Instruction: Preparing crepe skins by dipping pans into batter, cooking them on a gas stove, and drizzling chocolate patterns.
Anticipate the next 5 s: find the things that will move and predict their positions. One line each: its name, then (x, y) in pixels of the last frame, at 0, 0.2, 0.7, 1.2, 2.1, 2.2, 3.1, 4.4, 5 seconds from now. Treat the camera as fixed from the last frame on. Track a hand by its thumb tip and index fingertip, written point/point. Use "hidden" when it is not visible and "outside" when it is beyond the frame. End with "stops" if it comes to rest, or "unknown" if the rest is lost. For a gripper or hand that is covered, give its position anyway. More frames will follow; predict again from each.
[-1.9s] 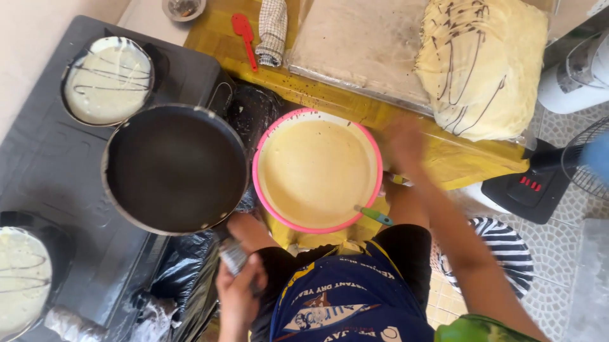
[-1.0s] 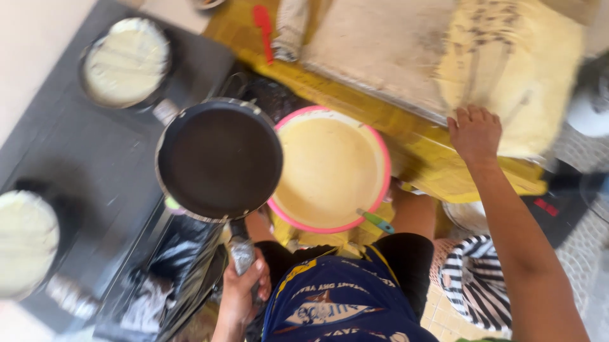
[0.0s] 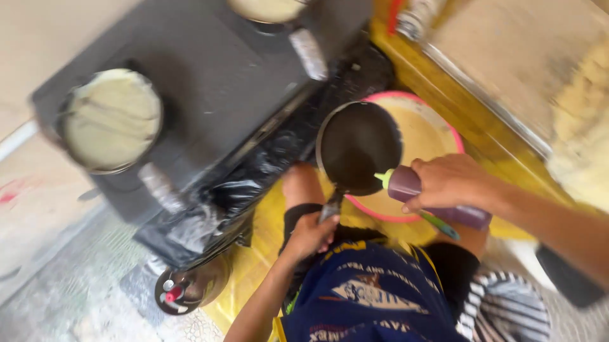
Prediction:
black crepe pan with wrapped handle: (360, 148) (405, 163) (412, 150) (95, 59) (384, 130) (387, 128) (383, 121) (437, 149) (410, 142)
chocolate squeeze bottle with green cap: (433, 193) (456, 160) (486, 199) (283, 139) stops
ladle with green handle: (435, 221) (435, 221) (435, 221) (435, 221) (456, 180) (479, 177) (469, 137) (504, 158) (461, 192)
left hand: (336, 218)/(332, 231) (370, 224)/(361, 236) (374, 212)/(362, 228) (242, 210)/(249, 215) (349, 190)/(332, 197) (351, 185)/(331, 188) (362, 163)/(356, 182) (393, 200)/(381, 209) (363, 187)/(343, 183)
right hand: (400, 211)/(416, 174) (429, 187)/(449, 158) (453, 200)/(470, 182) (275, 160)/(289, 124) (480, 199)/(482, 199) (512, 200)/(511, 203) (514, 188)/(517, 166) (535, 216)/(547, 194) (487, 227)/(491, 217)

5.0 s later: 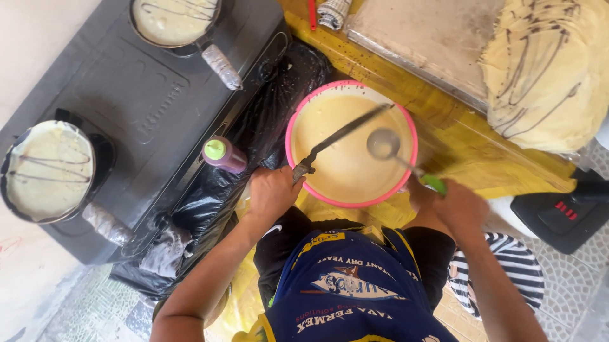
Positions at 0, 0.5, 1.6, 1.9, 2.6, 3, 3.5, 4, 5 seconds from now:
black crepe pan with wrapped handle: (350, 128) (351, 148) (347, 149) (288, 88) (51, 174) (58, 171) stops
black crepe pan with wrapped handle: (49, 172) (49, 172) (49, 172) (1, 154) (282, 97) (463, 103) (556, 69) (331, 55) (271, 146)
chocolate squeeze bottle with green cap: (225, 155) (225, 155) (225, 155) (225, 155) (225, 155) (225, 155) (225, 155) (225, 155) (342, 170)
ladle with green handle: (409, 166) (380, 196) hidden hidden (392, 204) stops
left hand: (304, 182)/(285, 183) (282, 189)/(285, 203) (270, 180)/(269, 187) (236, 182)/(241, 187) (96, 214)/(126, 213) (191, 238)/(226, 234) (266, 201)/(280, 209) (372, 190)/(361, 161) (275, 224)/(271, 231)
right hand: (436, 195)/(441, 184) (415, 213)/(394, 199) (100, 217)/(137, 216) (56, 220)/(61, 224) (356, 186)/(330, 179) (469, 197)/(455, 183) (546, 159)/(573, 133) (365, 188)/(374, 162) (314, 190)/(330, 154)

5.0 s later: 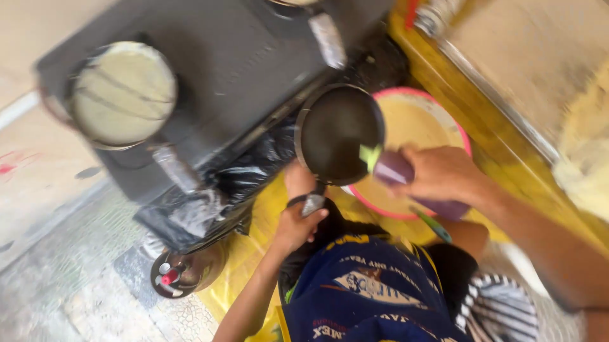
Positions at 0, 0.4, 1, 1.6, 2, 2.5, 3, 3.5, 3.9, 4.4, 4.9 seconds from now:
black crepe pan with wrapped handle: (340, 135) (420, 171) (341, 96) (308, 100) (393, 148) (415, 134) (431, 130) (429, 117) (469, 134) (467, 153) (441, 138)
chocolate squeeze bottle with green cap: (417, 181) (463, 216) (449, 120) (343, 128) (286, 133) stops
ladle with green handle: (429, 222) (429, 222) (429, 222) (429, 222) (435, 206) (497, 191) (483, 161) (506, 151) (487, 162) (510, 159) (508, 178)
left hand: (325, 213)/(316, 219) (379, 228)/(367, 232) (327, 199)/(319, 203) (308, 214)/(300, 211) (354, 209)/(338, 218) (365, 177)/(339, 177) (385, 165)/(372, 178) (386, 188)/(380, 197) (414, 171)/(401, 189) (400, 200)/(384, 204) (382, 185)/(356, 182)
right hand: (384, 192)/(404, 160) (437, 221)/(462, 198) (421, 137)/(445, 107) (341, 166)/(344, 157) (441, 215)/(440, 220) (542, 232)/(527, 219) (516, 211)/(518, 190) (559, 213)/(549, 188) (523, 220)/(527, 197) (524, 216)/(536, 195) (524, 229)/(531, 213)

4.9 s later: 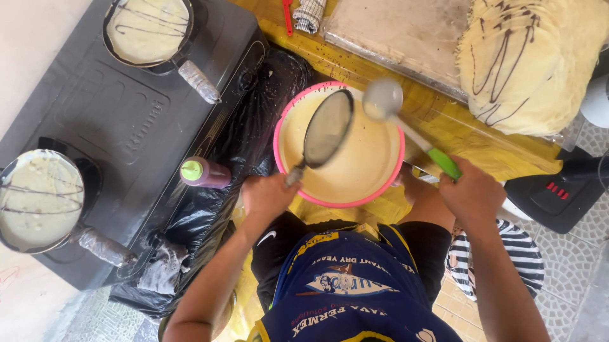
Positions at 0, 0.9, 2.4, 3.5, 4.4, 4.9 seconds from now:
black crepe pan with wrapped handle: (328, 128) (338, 137) (296, 109) (151, 38) stops
black crepe pan with wrapped handle: (148, 28) (148, 28) outside (487, 89) (304, 70) (62, 198)
ladle with green handle: (414, 137) (374, 193) (382, 200) stops
left hand: (304, 187)/(284, 192) (294, 189)/(278, 195) (292, 173)/(294, 192) (220, 118)/(262, 141) (372, 199)/(355, 168) (183, 264)/(178, 265)
right hand: (445, 178)/(449, 159) (390, 206)/(390, 198) (176, 40)/(178, 47) (466, 188)/(468, 192) (364, 173)/(350, 172) (201, 204)/(204, 152)

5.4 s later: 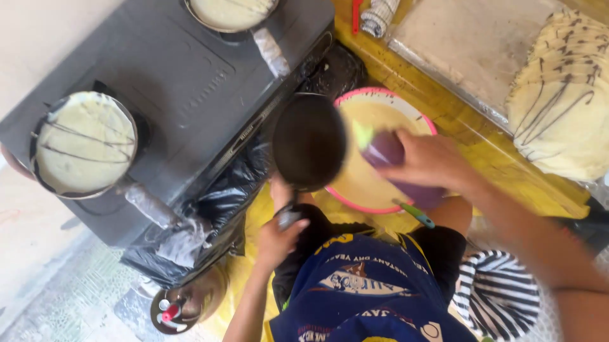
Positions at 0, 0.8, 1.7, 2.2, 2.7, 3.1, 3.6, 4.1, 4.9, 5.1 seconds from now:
black crepe pan with wrapped handle: (308, 142) (406, 159) (233, 118) (351, 142) (366, 134) (362, 126) (369, 115) (402, 139) (425, 140) (433, 132)
chocolate squeeze bottle with green cap: (398, 161) (467, 201) (323, 160) (260, 143) stops
ladle with green handle: (411, 211) (411, 211) (411, 211) (422, 181) (444, 174) (430, 142) (441, 131) (440, 145) (469, 128) (455, 137)
left hand: (304, 222)/(294, 232) (374, 222)/(362, 228) (277, 227)/(271, 229) (330, 205)/(315, 210) (336, 182)/(319, 186) (340, 167)/(332, 183) (352, 188)/(351, 198) (370, 170)/(362, 188) (389, 218)/(381, 223) (392, 213)/(382, 216)
right hand: (372, 174)/(384, 136) (446, 206)/(463, 189) (309, 174)/(313, 148) (432, 197)/(437, 196) (487, 205)/(482, 186) (479, 187)/(471, 163) (502, 175)/(489, 154) (483, 194)/(482, 167) (517, 186)/(511, 157) (521, 194)/(507, 168)

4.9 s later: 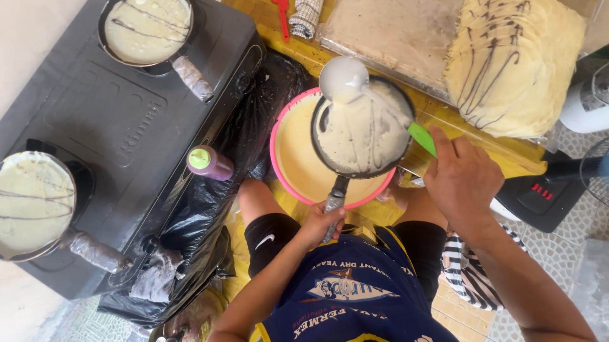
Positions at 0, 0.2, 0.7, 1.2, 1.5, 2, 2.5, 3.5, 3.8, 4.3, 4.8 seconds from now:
black crepe pan with wrapped handle: (29, 205) (29, 205) (29, 205) (29, 205) (29, 205) (29, 205) (29, 205) (273, 92) (378, 113) (507, 84) (497, 41)
black crepe pan with wrapped handle: (363, 127) (366, 119) (361, 118) (330, 122) (349, 137) (337, 135) (355, 140) (27, 203) (34, 190) hidden hidden
ladle with green handle: (388, 109) (372, 121) (393, 133) (399, 165) (374, 187) (367, 195) (372, 197) (381, 200) stops
left hand: (345, 210)/(340, 216) (345, 205)/(337, 209) (335, 195)/(327, 205) (291, 182)/(272, 185) (282, 189)/(280, 193) (292, 190)/(287, 191) (297, 201)/(295, 202) (73, 243)/(101, 239) (122, 268)/(159, 239) (256, 201)/(274, 213) (342, 195)/(348, 191)
right hand: (448, 156)/(434, 129) (449, 164)/(430, 141) (469, 184)/(453, 155) (429, 192)/(429, 174) (402, 204)/(394, 194) (375, 206)/(378, 192) (128, 227)/(146, 225) (348, 176)/(323, 166) (421, 201)/(404, 194) (502, 170)/(532, 146) (458, 148)/(460, 151)

